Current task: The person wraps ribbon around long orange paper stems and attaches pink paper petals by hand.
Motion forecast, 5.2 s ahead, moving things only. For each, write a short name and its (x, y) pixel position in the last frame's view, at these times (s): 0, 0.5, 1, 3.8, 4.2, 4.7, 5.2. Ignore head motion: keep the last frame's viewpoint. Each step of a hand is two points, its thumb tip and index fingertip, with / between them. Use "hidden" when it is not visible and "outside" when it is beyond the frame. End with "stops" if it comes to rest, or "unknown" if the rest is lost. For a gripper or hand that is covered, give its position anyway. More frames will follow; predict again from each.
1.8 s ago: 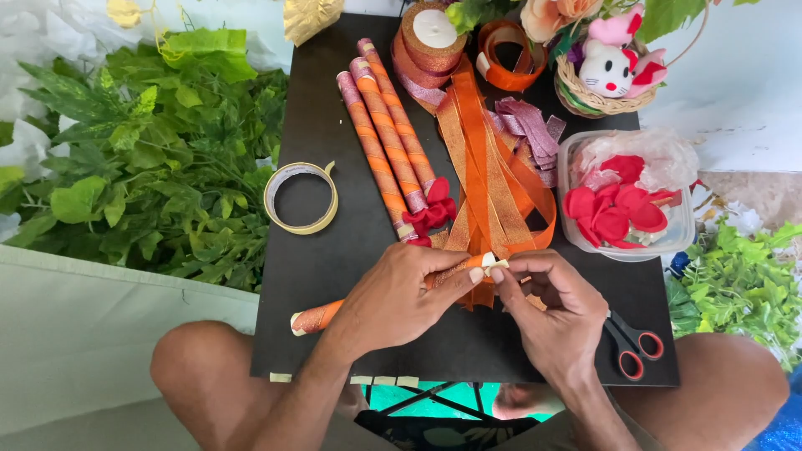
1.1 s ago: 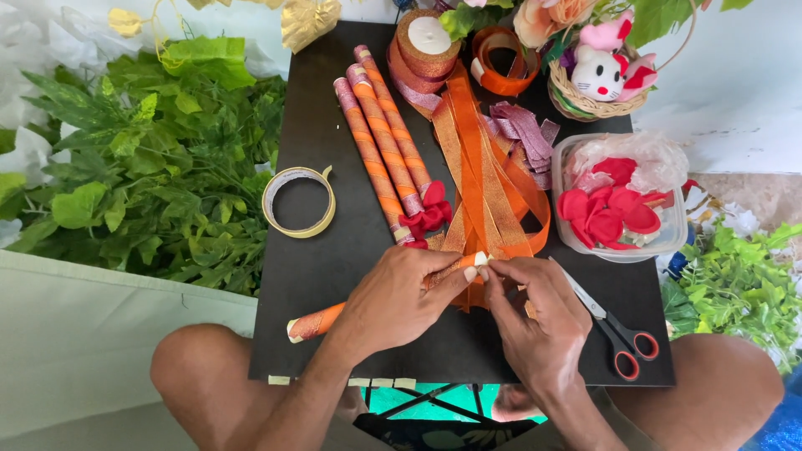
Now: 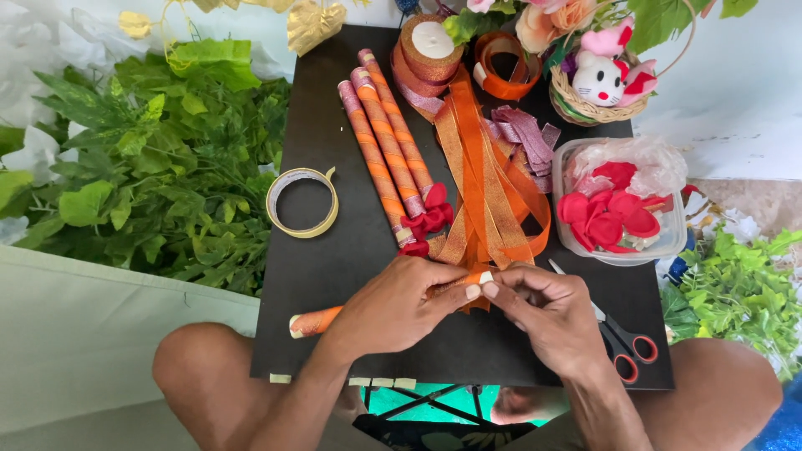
orange ribbon-wrapped paper stem: (391, 302) (398, 308) (403, 313) (396, 305) stops
left hand: (479, 285)/(433, 308) (489, 294)/(449, 321) (501, 301)/(442, 319) (391, 424)/(403, 447) (439, 427)/(438, 449) (419, 423)/(423, 441) (491, 330)/(457, 277)
right hand: (485, 288)/(482, 295) (492, 297)/(492, 310) (500, 301)/(490, 308) (554, 390)/(511, 416) (576, 358)/(598, 375) (492, 341)/(500, 304) (490, 323)/(489, 301)

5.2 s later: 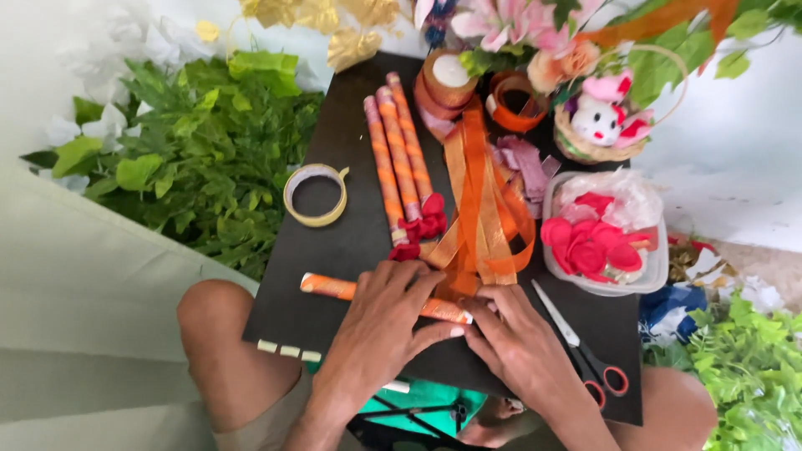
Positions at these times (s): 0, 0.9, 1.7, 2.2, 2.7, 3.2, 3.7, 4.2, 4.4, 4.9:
orange ribbon-wrapped paper stem: (387, 299) (390, 255) (388, 266) (391, 269) (389, 275) (405, 268) (413, 288) (408, 283) stops
pink glitter ribbon strip: hidden hidden hidden (523, 154) (513, 146) (486, 246) (484, 249) (476, 246) stops
left hand: (462, 328)/(440, 279) (411, 161)/(441, 198) (399, 175)/(429, 217) (405, 180)/(427, 222) (412, 192)/(431, 245) (442, 231)/(462, 230) (455, 248)/(459, 237) (458, 243)/(474, 242) (457, 243)/(472, 241) (453, 240)/(476, 229)
right hand: (465, 326)/(467, 307) (524, 158)/(548, 158) (537, 142)/(529, 143) (523, 151)/(519, 147) (530, 151)/(527, 148) (497, 246)/(489, 236) (490, 248)/(489, 237) (475, 249)/(482, 239) (475, 250)/(487, 237) (472, 255)/(480, 241)

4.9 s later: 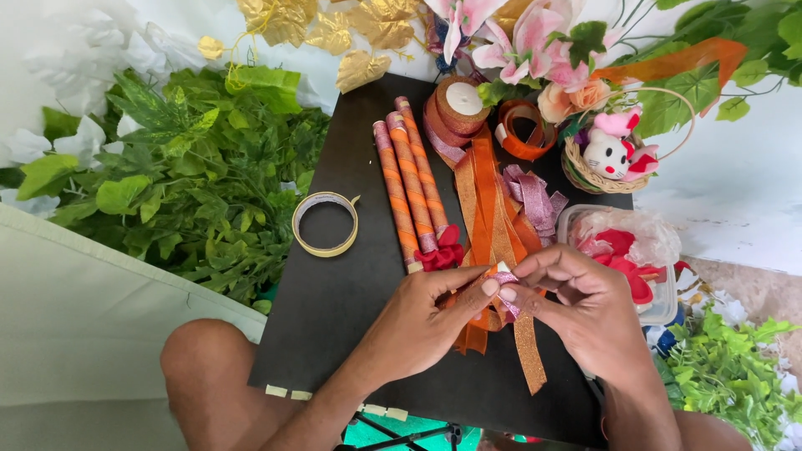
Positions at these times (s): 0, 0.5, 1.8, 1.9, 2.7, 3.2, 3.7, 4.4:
orange ribbon-wrapped paper stem: (426, 322) (423, 321) (387, 313) (371, 309) (352, 323) (371, 337) (377, 336) (378, 337)
pink glitter ribbon strip: (508, 292) (505, 291) (469, 275) (450, 272) (443, 293) (469, 341) stops
small piece of masking tape: (396, 413) (396, 413) (396, 413) (396, 413) (404, 416) (488, 346) (475, 336) (476, 334)
left hand: (495, 286)/(508, 268) (493, 285)/(504, 268) (463, 281)/(469, 267) (441, 270)/(408, 303) (437, 292)/(446, 306) (469, 340)/(413, 346) (474, 340)/(421, 353) (473, 339)/(420, 349)
right hand: (504, 296)/(511, 281) (509, 294)/(505, 277) (530, 302)/(531, 284) (507, 365)/(502, 394) (415, 410)/(409, 422) (490, 345)/(478, 344) (477, 334)/(469, 333) (474, 335)/(473, 333)

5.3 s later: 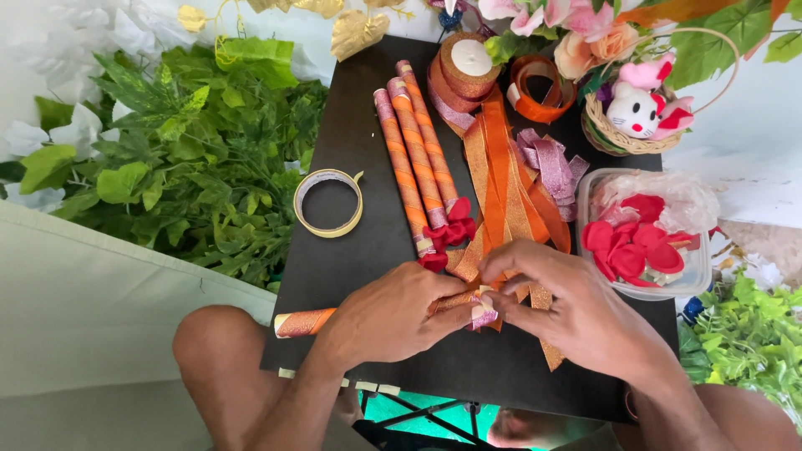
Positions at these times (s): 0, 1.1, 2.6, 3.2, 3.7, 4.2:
orange ribbon-wrapped paper stem: (385, 313) (392, 312) (446, 323) (456, 333) (459, 326) (462, 334)
pink glitter ribbon strip: (484, 314) (487, 300) (508, 262) (511, 267) (520, 262) (526, 259)
left hand: (483, 308)/(436, 322) (490, 304)/(451, 319) (493, 241)/(495, 282) (497, 245)/(507, 279) (506, 255)/(511, 308) (501, 249)/(495, 301)
right hand: (486, 301)/(488, 289) (496, 319)/(482, 292) (518, 269)/(516, 275) (525, 273)/(508, 233) (521, 270)/(505, 261) (517, 271)/(515, 268)

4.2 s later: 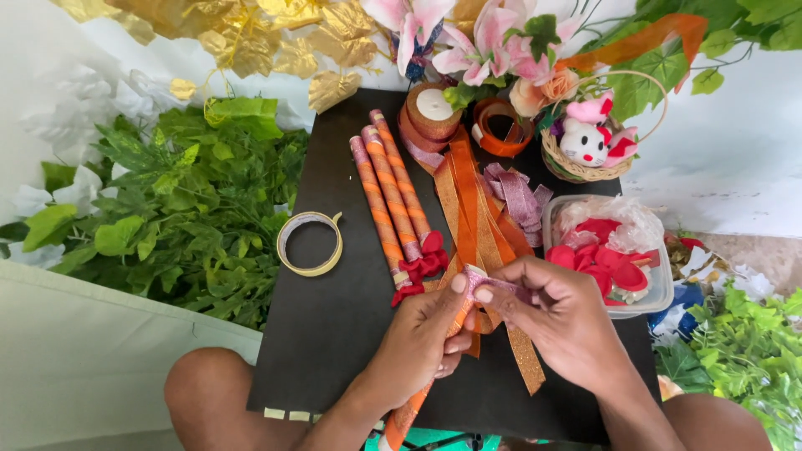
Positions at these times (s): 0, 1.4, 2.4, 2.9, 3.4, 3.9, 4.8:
pink glitter ribbon strip: (489, 286) (481, 298) (471, 284) (472, 285) (473, 287) (476, 283) (467, 279)
left hand: (464, 278)/(465, 327) (461, 282)/(464, 343) (453, 275)/(463, 327) (455, 270)/(464, 327) (455, 273)/(466, 331) (453, 271)/(484, 326) (449, 270)/(460, 320)
right hand: (481, 297)/(481, 294) (487, 303)/(491, 314) (480, 294)/(480, 299) (483, 292)/(485, 302) (480, 292)/(483, 302) (484, 294)/(469, 287) (479, 289)/(484, 304)

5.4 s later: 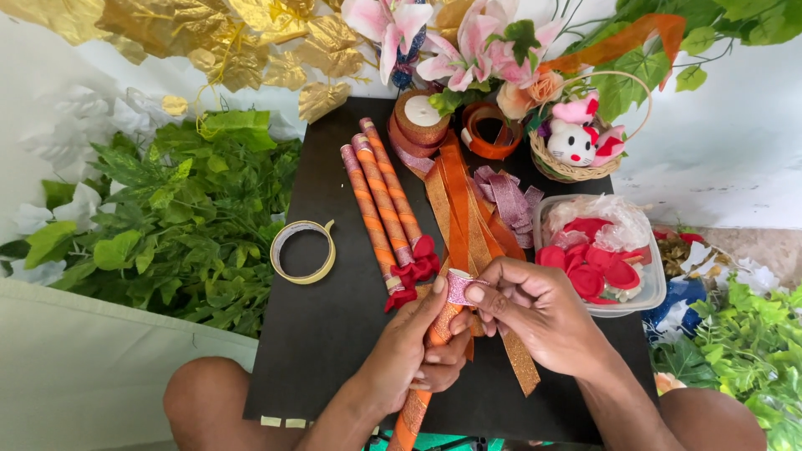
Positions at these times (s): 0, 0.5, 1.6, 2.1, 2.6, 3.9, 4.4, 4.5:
pink glitter ribbon strip: (459, 289) (460, 291) (456, 288) (463, 283) (464, 283) (463, 291) (469, 301) (472, 298)
left hand: (442, 278)/(454, 333) (444, 278)/(456, 336) (440, 278)/(452, 334) (454, 282)/(461, 334) (458, 285)/(457, 334) (451, 281)/(454, 338) (459, 286)/(467, 352) (454, 284)/(486, 336)
right hand: (468, 294)/(472, 310) (468, 297)/(474, 312) (464, 295)/(469, 300) (461, 296)/(453, 300) (469, 299)/(472, 304) (471, 299)/(476, 308) (473, 305)/(448, 293) (478, 303)/(451, 293)

